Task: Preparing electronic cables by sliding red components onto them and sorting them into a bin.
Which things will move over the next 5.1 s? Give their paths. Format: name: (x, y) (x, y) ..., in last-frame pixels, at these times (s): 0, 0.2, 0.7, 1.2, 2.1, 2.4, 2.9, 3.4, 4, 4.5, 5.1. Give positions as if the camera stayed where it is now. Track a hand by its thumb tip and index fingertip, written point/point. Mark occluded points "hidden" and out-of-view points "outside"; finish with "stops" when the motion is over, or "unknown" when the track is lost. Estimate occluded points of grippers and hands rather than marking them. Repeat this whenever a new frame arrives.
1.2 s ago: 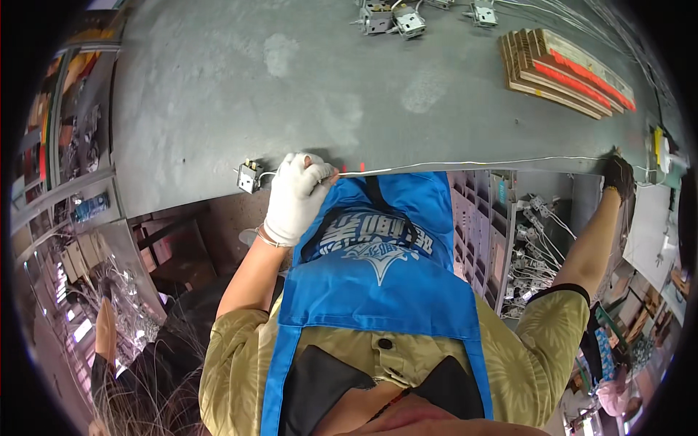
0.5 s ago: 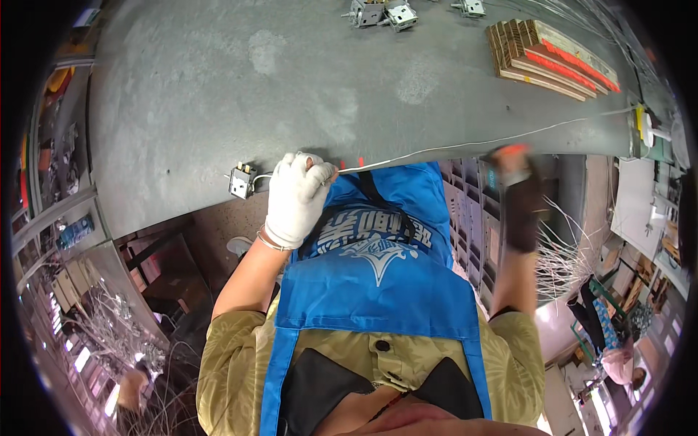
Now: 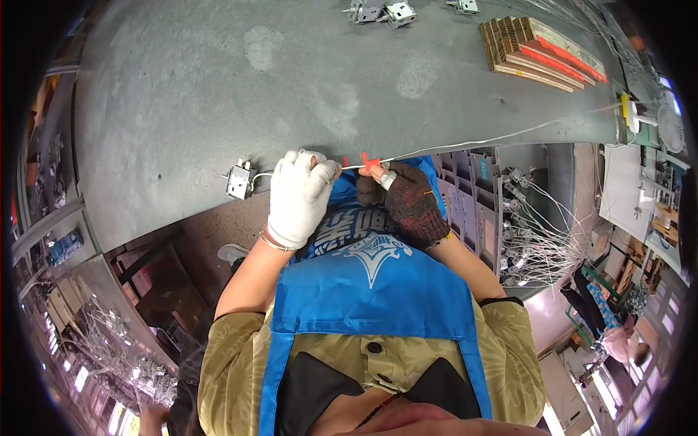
metal switch with long white wire: (401, 156) (403, 157) (403, 157) (397, 158) (398, 161) (400, 162) (418, 171) (431, 168) (439, 160) (461, 122) (473, 134)
left hand: (331, 175)/(334, 169) (331, 176)/(334, 170) (331, 174)/(335, 168) (330, 177)/(336, 167) (329, 179)/(340, 166) (327, 177)/(339, 167) (343, 172)/(356, 167) (377, 167)/(383, 145) (368, 171)/(387, 166) (394, 126)/(416, 119) (402, 126)/(435, 116)
right hand: (377, 167)/(361, 174) (375, 167)/(362, 174) (370, 171)/(372, 173) (354, 178)/(349, 174) (354, 175)/(344, 181) (381, 188)/(362, 188) (598, 185)/(593, 164) (631, 177)/(623, 155) (648, 191)/(643, 163) (670, 244)/(670, 215) (650, 230)/(650, 215)

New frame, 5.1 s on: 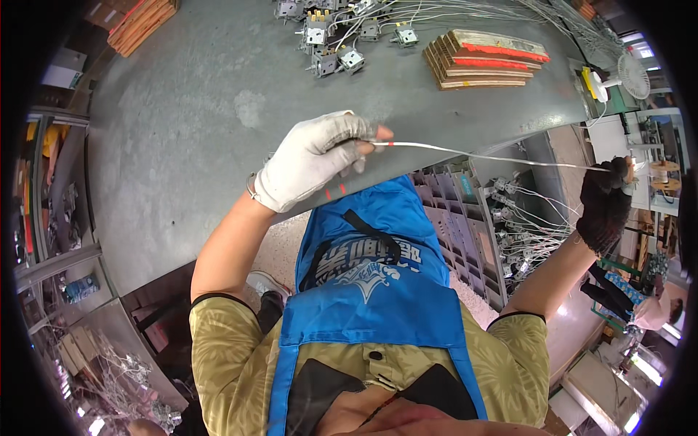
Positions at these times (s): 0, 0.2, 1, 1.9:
metal switch with long white wire: (423, 145) (427, 134) (547, 197) hidden
left hand: (359, 151)/(383, 137) (348, 150)/(379, 117) (505, 189)/(526, 178) (407, 51)/(407, 43)
right hand: (629, 176)/(625, 162) (618, 171)/(614, 163) (612, 208)/(613, 201) (572, 182)/(563, 176)

